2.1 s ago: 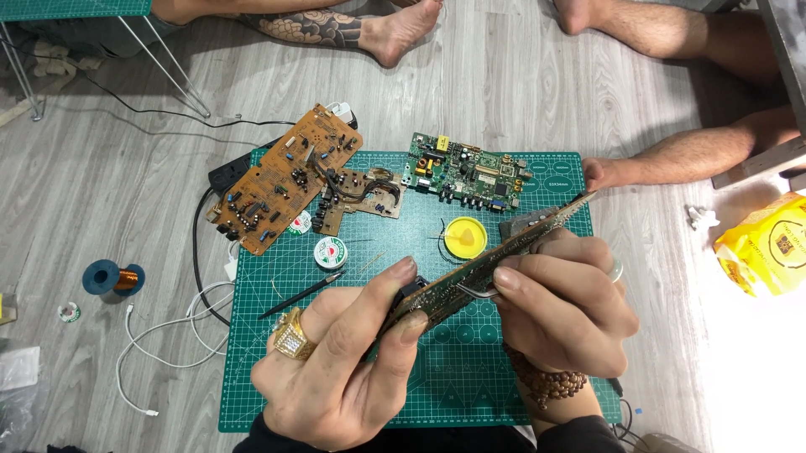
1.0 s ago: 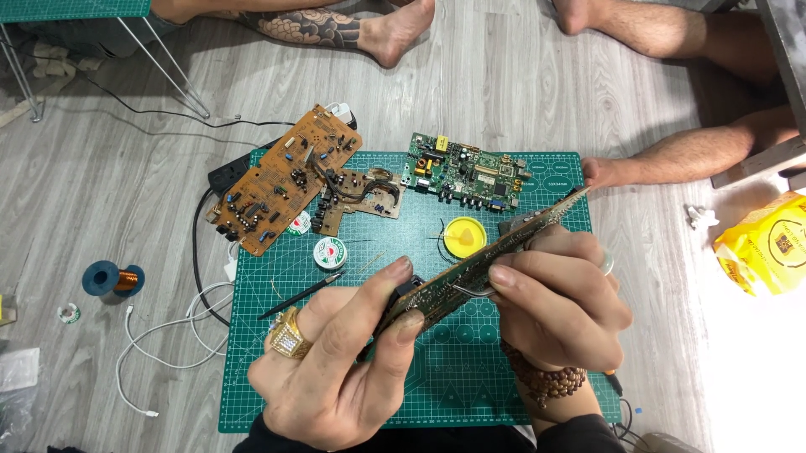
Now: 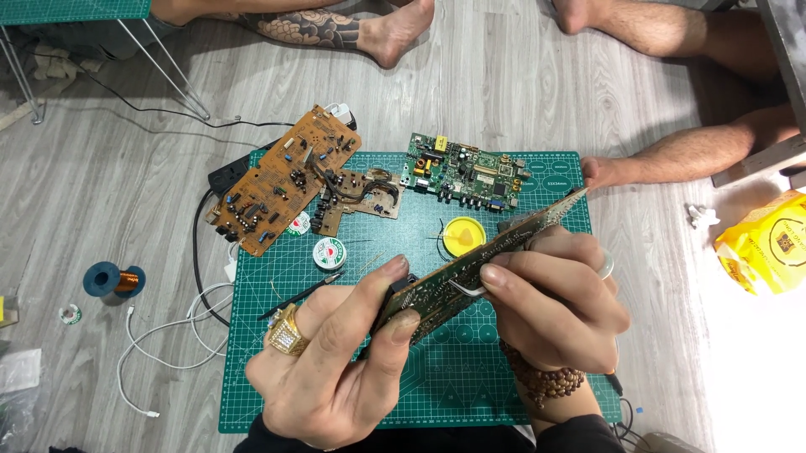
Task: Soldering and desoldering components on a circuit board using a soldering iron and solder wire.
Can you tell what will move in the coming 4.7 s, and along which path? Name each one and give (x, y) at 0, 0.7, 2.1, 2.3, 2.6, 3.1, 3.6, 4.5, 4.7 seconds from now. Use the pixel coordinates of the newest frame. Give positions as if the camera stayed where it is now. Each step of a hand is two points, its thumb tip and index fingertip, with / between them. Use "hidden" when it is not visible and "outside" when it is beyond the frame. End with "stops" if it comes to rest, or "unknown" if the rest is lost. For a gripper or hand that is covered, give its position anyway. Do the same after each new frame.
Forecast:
green and brown two-sided circuit board: (467, 272) (468, 272) (467, 272) (467, 272) (465, 272) (461, 269) (460, 268) (412, 256) (368, 245)
metal tweezers: (474, 292) (470, 296) (475, 294) (475, 293) (473, 293) (472, 287) (475, 282) (561, 292) (617, 272)
left hand: (409, 306)/(387, 271) (412, 308)/(396, 272) (412, 308)/(392, 271) (412, 311)/(393, 272) (413, 311)/(394, 270) (409, 302)/(386, 268) (410, 299)/(385, 265) (361, 243)/(337, 207) (302, 220)/(281, 193)
right hand: (479, 269)/(485, 273) (482, 275)/(483, 280) (483, 276)/(489, 275) (482, 273)/(487, 275) (481, 272)/(482, 276) (477, 272)/(481, 269) (478, 266)/(483, 266) (566, 300)/(577, 277) (619, 281)/(625, 260)

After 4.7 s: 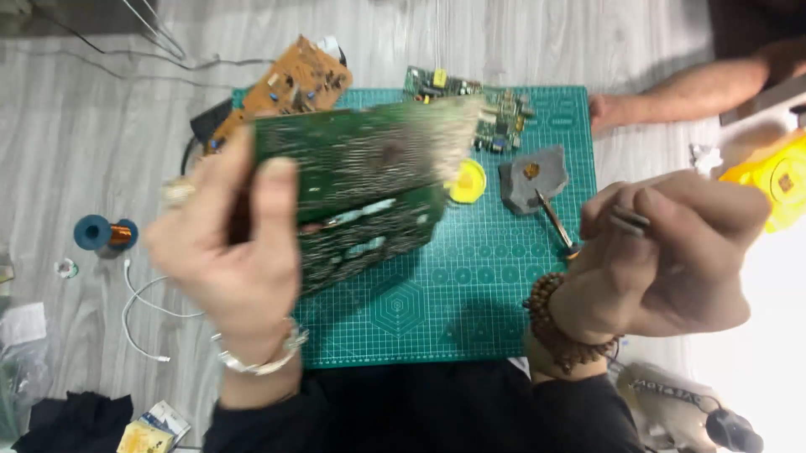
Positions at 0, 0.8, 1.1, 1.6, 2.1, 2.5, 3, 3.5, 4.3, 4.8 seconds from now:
green and brown two-sided circuit board: (356, 195) (378, 288) (386, 296) (386, 296) (394, 300) (434, 271) (470, 253) (467, 275) (449, 297) (446, 308)
metal tweezers: (628, 220) (480, 307) stops
left hand: (278, 164)/(252, 133) (338, 246)/(326, 242) (311, 253)/(312, 241) (295, 293)/(298, 265) (265, 299)/(264, 270) (203, 305)/(192, 283) (232, 306)/(215, 286) stops
right hand: (633, 229)/(641, 207) (509, 295)/(512, 284) (525, 312)/(525, 303) (505, 314)/(505, 302) (384, 360)/(380, 308) (457, 320)/(453, 324) (495, 275)/(474, 260) (503, 291)/(478, 285) (492, 298)/(469, 287) (488, 300)/(464, 282)

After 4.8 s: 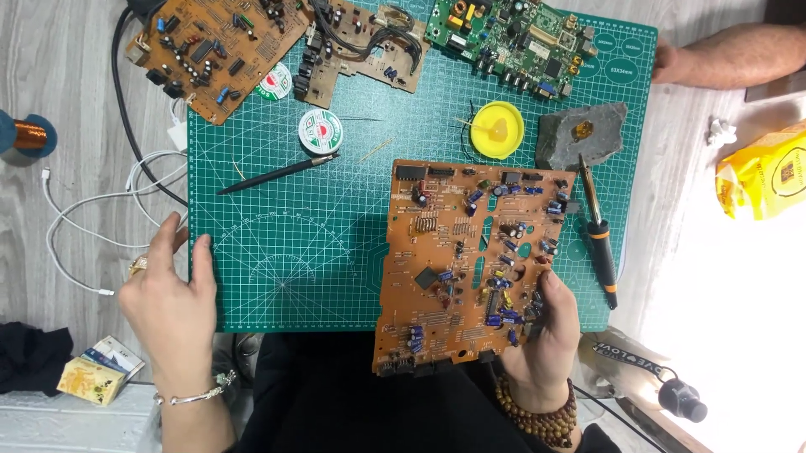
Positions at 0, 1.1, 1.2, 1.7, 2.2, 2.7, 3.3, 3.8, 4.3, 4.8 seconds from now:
green and brown two-sided circuit board: (474, 264) (449, 245) (429, 247) (430, 238) (460, 230) (434, 238) (425, 250) (437, 240) (431, 226) (425, 219)
left hand: (197, 242)/(169, 217) (253, 238)/(260, 233) (295, 244)/(312, 234) (343, 242)/(371, 236) (358, 234)/(376, 227) (329, 230)/(351, 224) (339, 239)/(351, 218) (425, 318)/(449, 270) (363, 277)/(360, 254) (256, 236)/(268, 207)
right hand: (548, 278)/(520, 252) (521, 269)/(494, 255) (499, 268)/(472, 243) (487, 280)/(464, 278) (515, 287)/(498, 277) (491, 285)/(470, 275) (481, 302)/(472, 304) (473, 286)/(473, 276) (441, 286)/(441, 273) (467, 297)/(477, 269)

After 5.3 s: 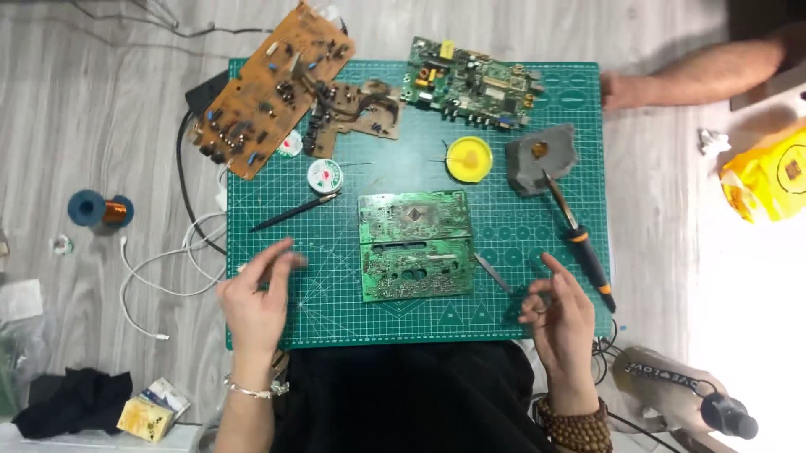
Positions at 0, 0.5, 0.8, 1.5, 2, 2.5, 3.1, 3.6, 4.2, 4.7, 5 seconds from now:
black cloth: (76, 401) (76, 401) (76, 401) (76, 401) (76, 401) (76, 401) (47, 370) (84, 343) (117, 334) (90, 362) (90, 362)
left hand: (292, 257)/(283, 239) (241, 261)/(224, 239) (234, 262)/(213, 250) (116, 257)/(118, 260) (182, 280)/(180, 272) (123, 294)/(120, 296) (94, 334)/(97, 338) (119, 319)/(112, 312) (112, 317)/(114, 311) (263, 211)/(257, 207) (349, 219)/(347, 222)
right hand: (558, 279)/(547, 256) (505, 293)/(519, 268) (509, 343)/(507, 338) (478, 367)/(464, 343) (460, 334)/(448, 325) (447, 326)/(440, 315) (405, 294)/(401, 281) (433, 228)/(408, 228) (440, 238)/(423, 234) (440, 259)/(433, 254) (435, 243)/(430, 238)

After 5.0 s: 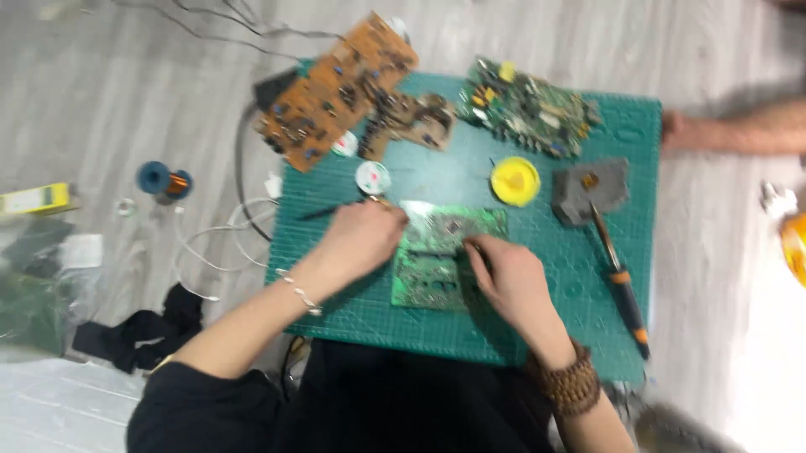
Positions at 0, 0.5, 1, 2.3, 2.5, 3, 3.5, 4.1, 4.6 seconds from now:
black and orange soldering iron: (618, 277) (618, 277) (618, 277) (690, 294) (699, 294) (707, 326) (688, 313) (696, 298) (688, 292)
left hand: (393, 228)/(391, 231) (418, 236)/(411, 233) (418, 243)/(408, 243) (724, 324)/(724, 310) (733, 324)/(736, 310) (689, 376)/(692, 347) (395, 268)/(398, 253) (361, 242)/(359, 223) (418, 227)/(423, 212)
right hand: (470, 252)/(466, 248) (466, 264)/(460, 260) (618, 278)/(604, 258) (719, 379)/(722, 382) (687, 371)/(686, 357) (768, 366)/(731, 345) (736, 318)/(708, 314) (745, 302)/(708, 303) (728, 301)/(701, 294)

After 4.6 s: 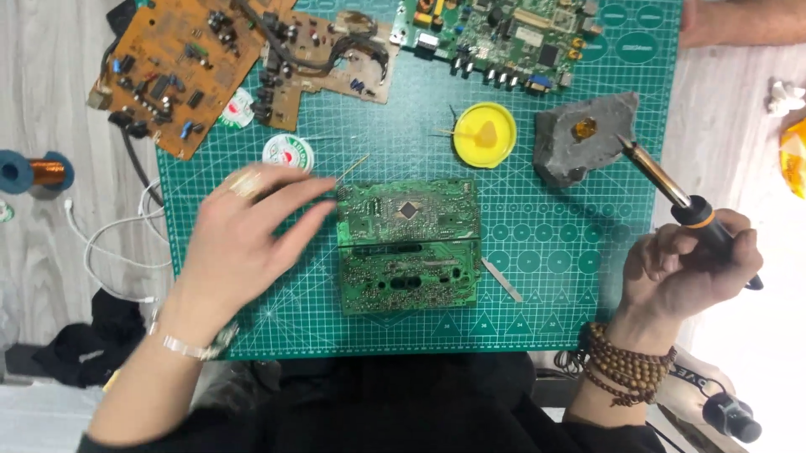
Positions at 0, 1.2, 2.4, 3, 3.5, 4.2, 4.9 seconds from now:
black and orange soldering iron: (696, 215) (676, 216) (677, 218) (679, 211) (606, 210) (510, 209) (497, 195)
white solder wire spool: (287, 152) (287, 152) (287, 152) (278, 149) (290, 179) (308, 198) (315, 193)
left hand: (326, 205)/(328, 181) (254, 208)/(249, 197) (243, 208)/(232, 189) (290, 173)/(264, 124) (308, 200)/(288, 158) (326, 220)/(320, 182) (331, 213)/(328, 180)
right hand: (755, 237)/(719, 227) (751, 252)/(706, 240) (741, 255)/(700, 234) (755, 243)/(709, 237) outside/(761, 277) (574, 212)/(564, 211) (560, 196)/(552, 197)

